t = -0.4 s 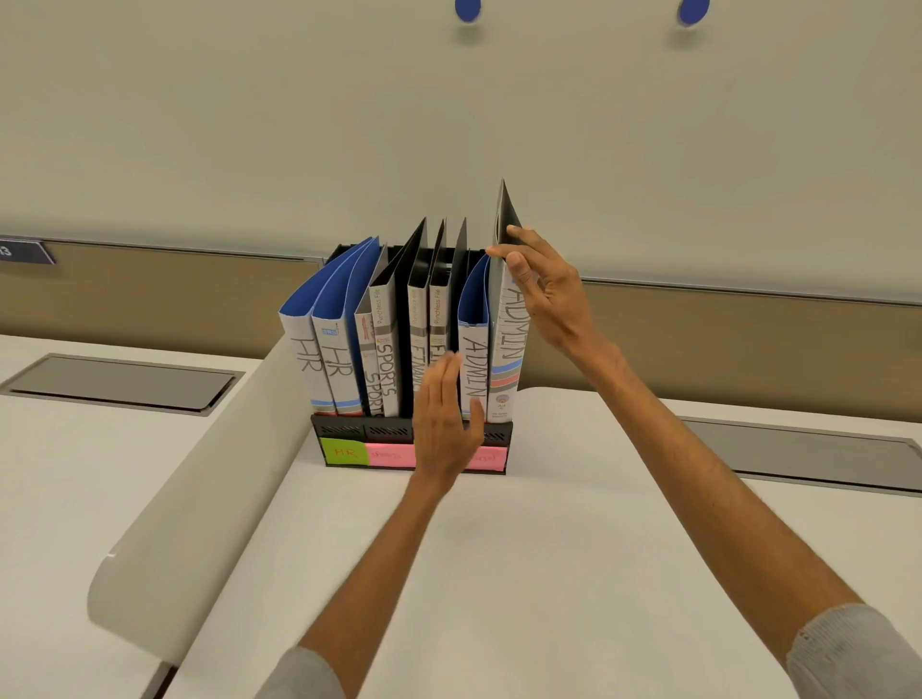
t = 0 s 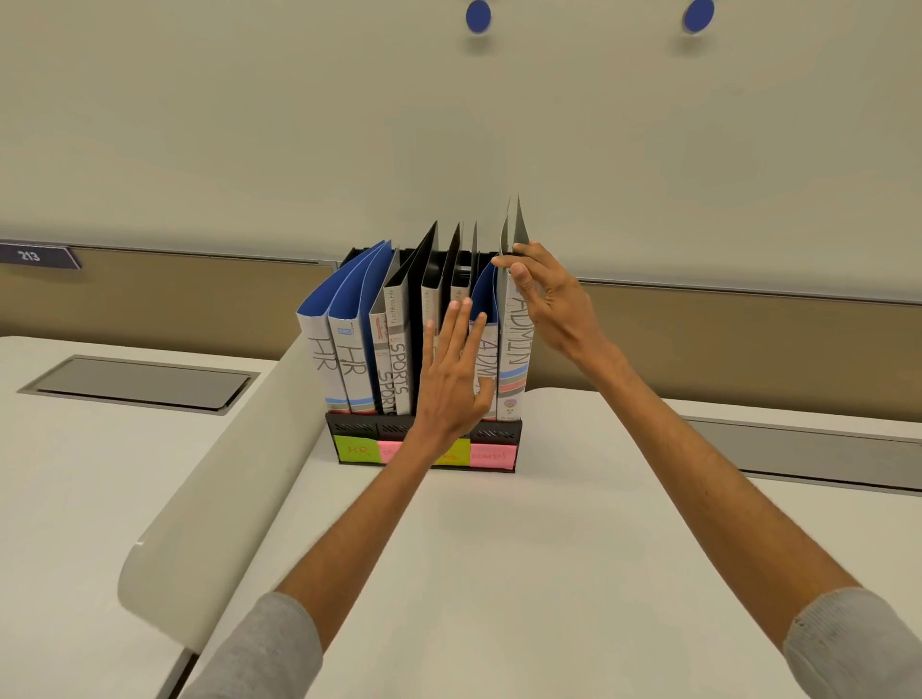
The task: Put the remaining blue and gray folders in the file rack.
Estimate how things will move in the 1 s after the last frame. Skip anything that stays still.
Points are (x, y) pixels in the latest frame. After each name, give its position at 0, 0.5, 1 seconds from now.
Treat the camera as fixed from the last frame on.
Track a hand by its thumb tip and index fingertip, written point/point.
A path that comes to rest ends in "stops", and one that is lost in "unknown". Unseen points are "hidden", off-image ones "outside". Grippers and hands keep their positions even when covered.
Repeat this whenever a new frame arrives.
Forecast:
gray folder labeled ADMIN: (516, 326) (515, 346) (516, 355)
right hand: (518, 265)/(498, 257) (513, 312)/(500, 298) (509, 329)/(502, 306)

